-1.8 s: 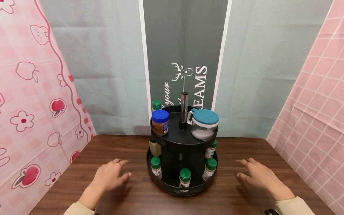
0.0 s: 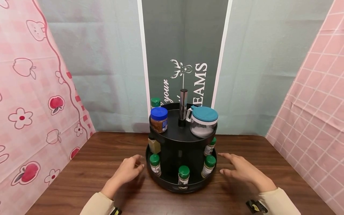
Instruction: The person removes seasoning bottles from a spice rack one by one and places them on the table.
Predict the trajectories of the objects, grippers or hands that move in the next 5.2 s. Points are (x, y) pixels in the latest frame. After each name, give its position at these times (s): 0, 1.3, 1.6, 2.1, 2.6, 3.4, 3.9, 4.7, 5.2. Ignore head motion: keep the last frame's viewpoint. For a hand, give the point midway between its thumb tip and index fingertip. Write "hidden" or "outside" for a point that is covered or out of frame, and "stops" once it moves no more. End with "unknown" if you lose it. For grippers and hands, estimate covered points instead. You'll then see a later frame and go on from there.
green-capped spice bottle with pale yellow powder: (209, 166) (209, 166) (209, 166) (209, 166) (207, 167) (206, 165) (206, 165) (208, 163) (214, 159)
right hand: (224, 164) (216, 161) (213, 161) (210, 164) (209, 165) (209, 162) (208, 162) (210, 160) (217, 155)

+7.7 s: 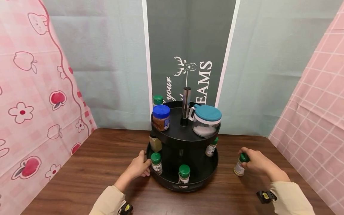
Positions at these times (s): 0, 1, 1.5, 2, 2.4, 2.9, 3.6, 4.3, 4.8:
right hand: (246, 162) (241, 158) (240, 159) (231, 162) (223, 164) (208, 168) (195, 170) (183, 176) (184, 179)

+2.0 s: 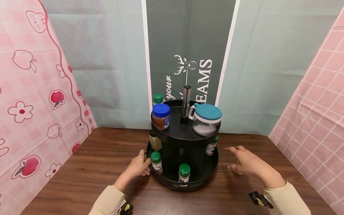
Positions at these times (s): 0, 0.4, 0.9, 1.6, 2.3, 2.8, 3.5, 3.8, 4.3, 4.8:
green-capped spice bottle with bold black characters: (184, 175) (184, 175) (184, 175) (184, 175) (184, 175) (183, 176) (186, 174) (187, 172) (190, 170) (191, 169)
right hand: (231, 160) (223, 163) (208, 166) (195, 169) (183, 175) (184, 178) (187, 173) (188, 171) (190, 167) (192, 167)

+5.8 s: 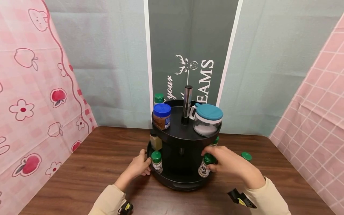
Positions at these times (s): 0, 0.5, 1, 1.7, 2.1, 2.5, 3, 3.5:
green-capped spice bottle with bold black characters: (206, 166) (215, 164) (226, 164) (235, 170) (241, 173) (250, 175) (258, 175) (260, 171)
right hand: (208, 163) (216, 162) (227, 162) (238, 168) (246, 171) (255, 172) (263, 171) (265, 168)

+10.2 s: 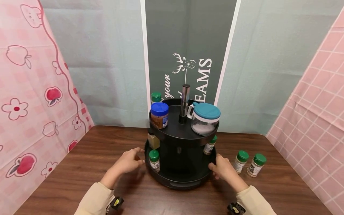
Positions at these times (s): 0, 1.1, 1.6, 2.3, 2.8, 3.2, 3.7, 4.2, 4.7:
green-capped spice bottle with white label: (155, 161) (155, 161) (155, 161) (156, 162) (156, 162) (156, 161) (154, 158) (149, 153) (140, 154)
left hand: (146, 159) (153, 158) (158, 158) (162, 163) (160, 164) (161, 161) (158, 158) (153, 153) (144, 153)

